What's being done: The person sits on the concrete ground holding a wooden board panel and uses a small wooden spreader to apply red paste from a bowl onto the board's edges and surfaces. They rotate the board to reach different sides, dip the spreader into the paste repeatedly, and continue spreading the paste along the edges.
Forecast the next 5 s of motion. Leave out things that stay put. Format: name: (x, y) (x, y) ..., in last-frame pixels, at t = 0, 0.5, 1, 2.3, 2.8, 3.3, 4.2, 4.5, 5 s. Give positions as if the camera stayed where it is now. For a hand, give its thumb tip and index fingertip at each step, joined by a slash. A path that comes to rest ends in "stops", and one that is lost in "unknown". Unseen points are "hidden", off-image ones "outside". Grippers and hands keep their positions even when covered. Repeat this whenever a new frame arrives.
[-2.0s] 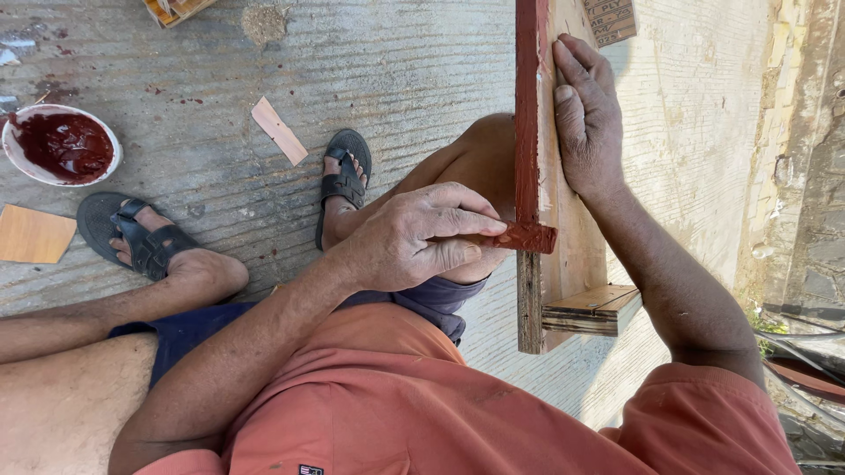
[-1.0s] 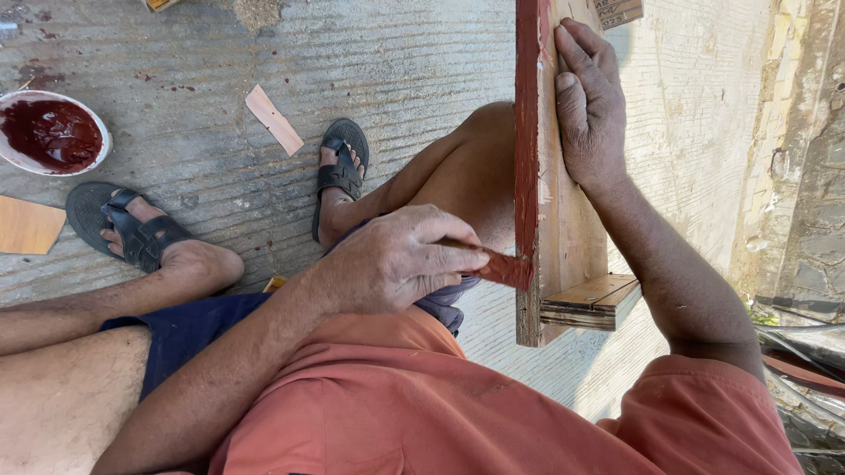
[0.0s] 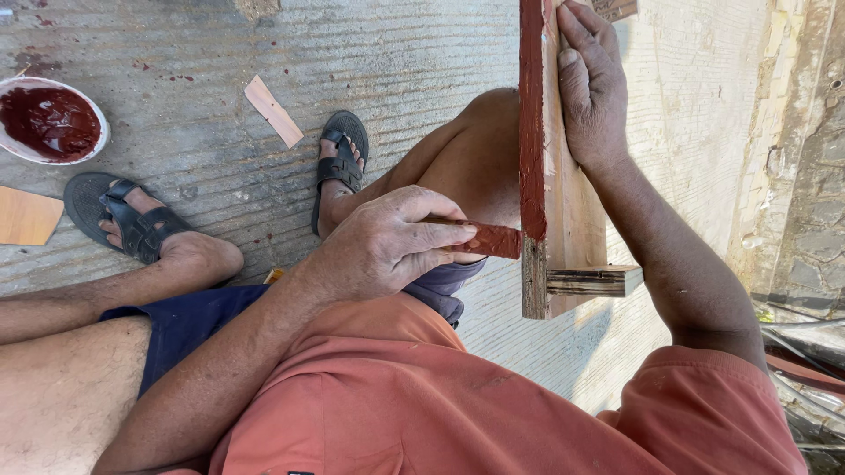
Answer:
plywood panel with red-coated edge: (561, 139) (556, 141) (556, 140) hidden hidden (554, 103) (556, 151) stops
small flat paste spreader: (475, 237) (476, 231) (503, 208) hidden hidden (18, 124) (267, 121) (467, 241) (482, 253)
left hand: (457, 261)/(470, 232) (458, 224)/(463, 227) (474, 224)/(488, 201) outside (30, 108)/(23, 98) outside (240, 158)/(215, 146) (437, 247)/(446, 235) (446, 268)/(463, 249)

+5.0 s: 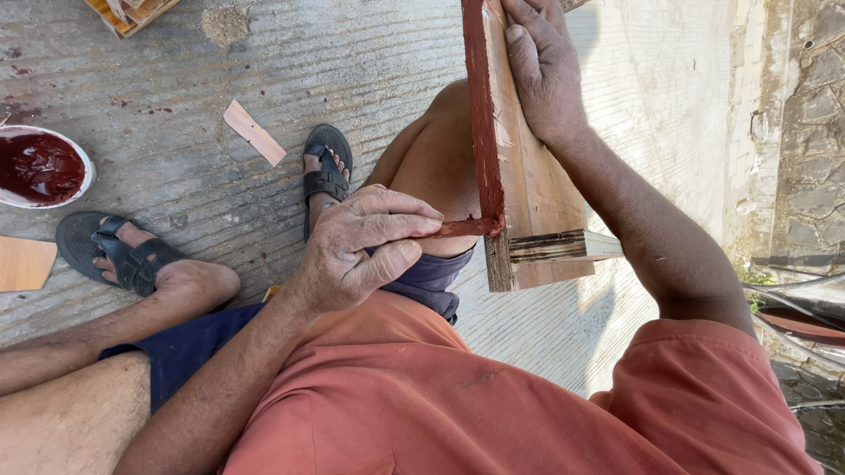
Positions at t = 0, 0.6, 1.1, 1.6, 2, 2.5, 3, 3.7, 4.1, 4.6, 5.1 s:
plywood panel with red-coated edge: (520, 129) (516, 127) (517, 127) (517, 125) (517, 126) (521, 127) (515, 126) (519, 108) stops
small flat paste spreader: (449, 228) (439, 228) (456, 305) (447, 261) (449, 212) (449, 241) (446, 254) (440, 253) (409, 326) (396, 284) (390, 310)
left hand: (416, 247)/(430, 227) (416, 257)/(431, 231) (425, 321)/(445, 298) (428, 282)/(443, 255) (434, 246)/(443, 212) (429, 271)/(445, 239) (439, 294)/(437, 250) (459, 310)/(449, 256) (406, 360)/(403, 312) (386, 287)/(401, 252) (370, 317)/(378, 272)
right hand: (517, 30)/outside (516, 34)/outside (518, 32)/outside (517, 30)/outside (517, 30)/outside (521, 31)/(505, 4) (519, 25)/outside (515, 11)/outside stops

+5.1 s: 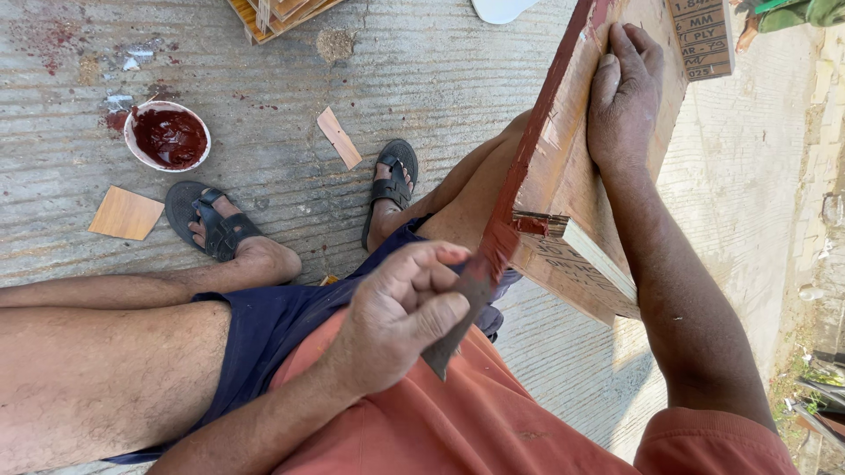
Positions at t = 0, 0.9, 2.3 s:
small flat paste spreader: (471, 296) (447, 256) (505, 285)
left hand: (455, 299)/(465, 262) (439, 287)/(440, 248) (506, 329)/(503, 287)

